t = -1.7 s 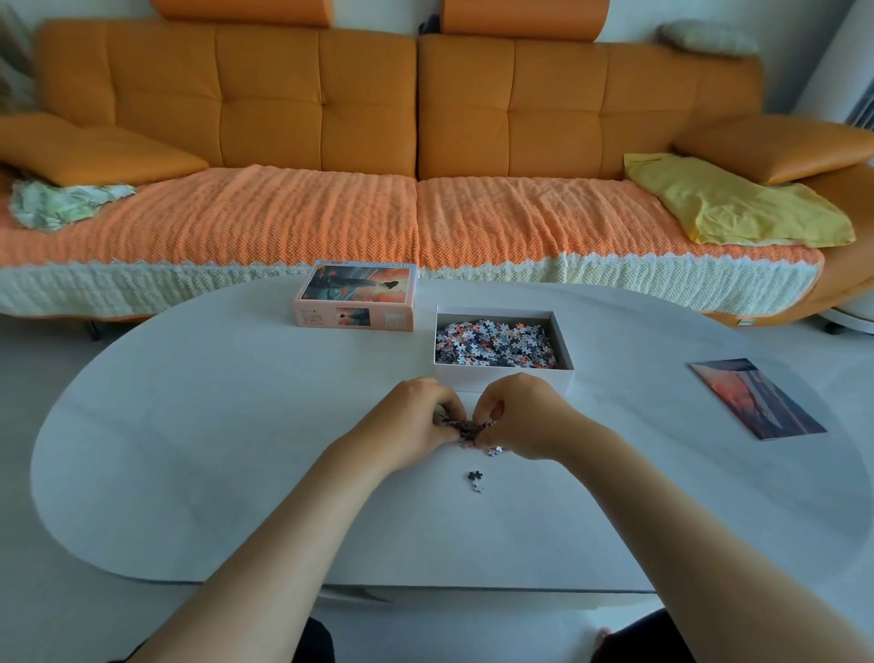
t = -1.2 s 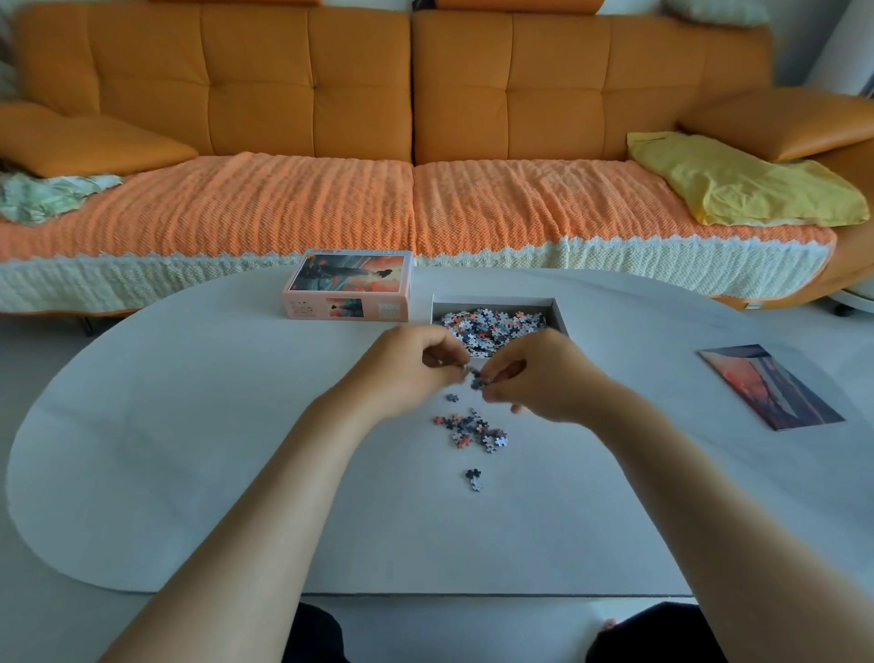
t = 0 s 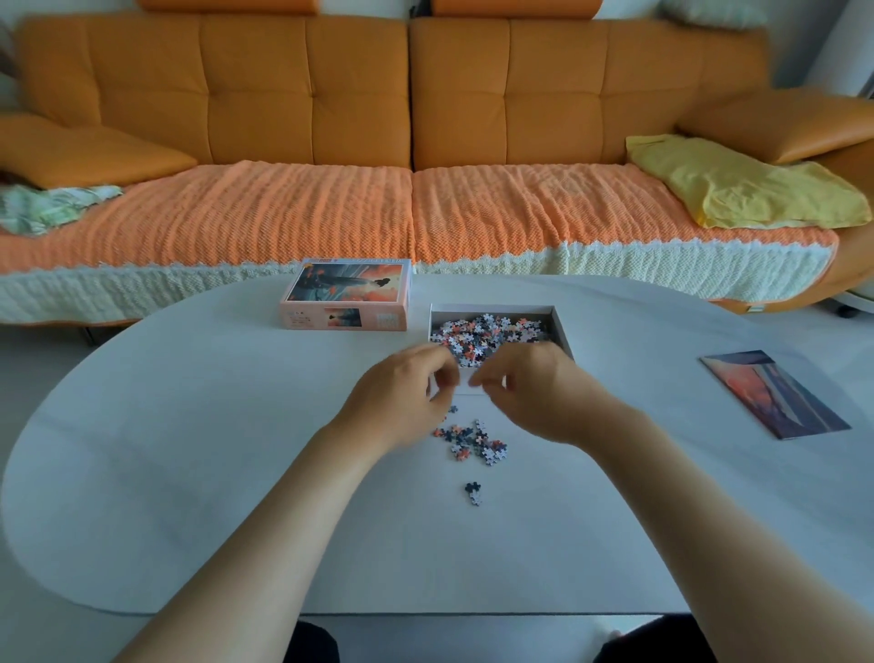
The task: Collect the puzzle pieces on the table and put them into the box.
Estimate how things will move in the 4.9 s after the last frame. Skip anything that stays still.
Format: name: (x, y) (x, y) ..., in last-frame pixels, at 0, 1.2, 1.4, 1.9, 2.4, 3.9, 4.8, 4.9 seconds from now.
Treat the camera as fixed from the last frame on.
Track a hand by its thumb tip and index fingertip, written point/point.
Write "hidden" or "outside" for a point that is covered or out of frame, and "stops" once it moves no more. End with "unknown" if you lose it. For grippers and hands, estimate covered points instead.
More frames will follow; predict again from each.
left hand: (447, 383)/(453, 384) (470, 451)/(467, 414) (461, 457)/(457, 404) (463, 446)/(466, 430) (455, 445)/(458, 436) (447, 446)/(465, 423) (467, 449)/(466, 432) (468, 454)/(467, 433)
right hand: (490, 377)/(469, 383) (491, 447)/(481, 430) (485, 460)/(481, 421) (469, 455)/(468, 434) (462, 447)/(459, 434) (523, 411)/(495, 407) (473, 448)/(467, 433) (473, 451)/(467, 436)

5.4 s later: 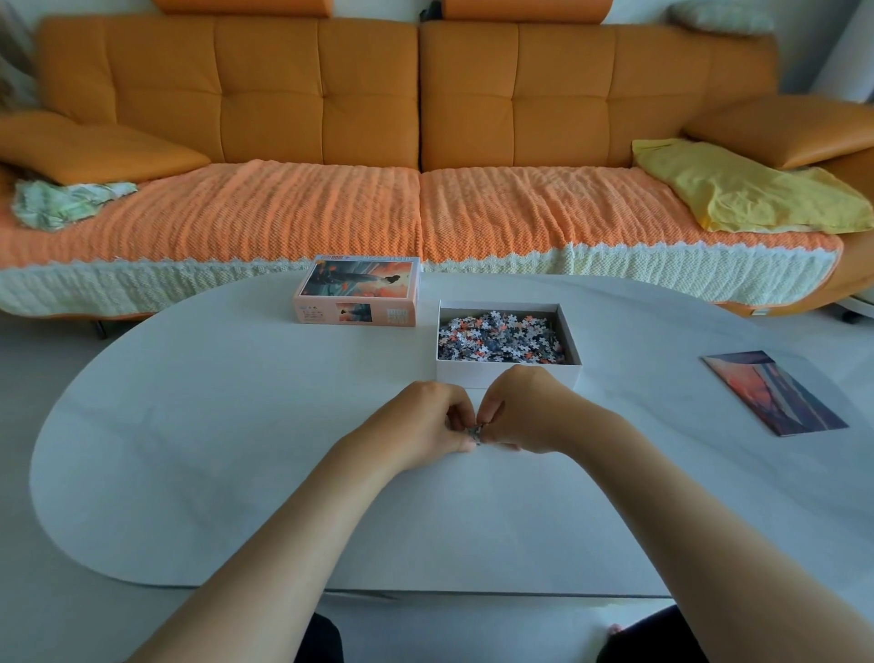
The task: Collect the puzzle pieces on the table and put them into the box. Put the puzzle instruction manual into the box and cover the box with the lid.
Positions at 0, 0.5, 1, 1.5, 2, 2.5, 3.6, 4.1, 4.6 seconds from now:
printed puzzle instruction sheet: (773, 392) (773, 392) (773, 392) (773, 392) (773, 392) (773, 392) (773, 392) (773, 392) (702, 391)
small bunch of puzzle pieces: (477, 432) (522, 336) hidden hidden hidden hidden hidden hidden hidden
left hand: (472, 443)/(471, 427) (476, 439)/(479, 418) (455, 446)/(457, 439) (449, 425)/(448, 422) (445, 440)/(448, 437) (470, 343)/(473, 337) (487, 372)/(490, 334) (610, 364)/(607, 331) (694, 402)/(694, 350)
right hand: (486, 428)/(485, 438) (512, 340)/(504, 331) (476, 427)/(470, 430) (491, 424)/(459, 417) (487, 439)/(477, 443) (510, 341)/(505, 326) (499, 360)/(489, 335) (655, 380)/(661, 347) (700, 417)/(691, 394)

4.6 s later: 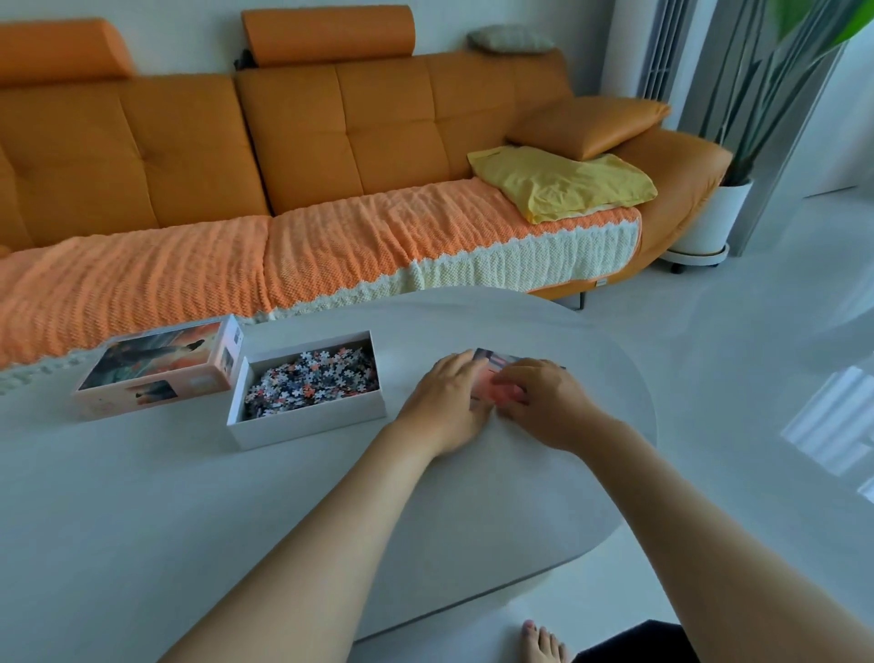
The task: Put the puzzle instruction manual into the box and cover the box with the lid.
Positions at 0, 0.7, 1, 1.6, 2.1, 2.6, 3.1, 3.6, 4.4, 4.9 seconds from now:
pink puzzle box lid: (161, 365) (161, 365) (161, 365) (161, 365) (161, 365) (160, 364) (214, 317) (307, 352) (309, 369) (317, 373)
printed puzzle instruction sheet: (501, 381) (445, 375) (367, 336) (286, 383) (271, 391) (271, 391) (271, 391) (271, 391) hidden hidden
left hand: (489, 395)/(484, 347) (431, 367)/(431, 369) (341, 344)/(346, 338) (277, 410)/(282, 389) (152, 364)/(142, 342) (96, 395)/(71, 374) (133, 366)/(116, 338) (232, 381)/(212, 351) (245, 421)/(223, 359) (262, 359)/(263, 340)
right hand: (499, 407)/(493, 387) (477, 385)/(449, 360) (417, 348)/(387, 321) (314, 397)/(300, 375) (199, 394)/(179, 366) (170, 382)/(165, 367) (246, 327)/(240, 286) (337, 360)/(333, 333) (340, 413)/(334, 361) (315, 350)/(327, 333)

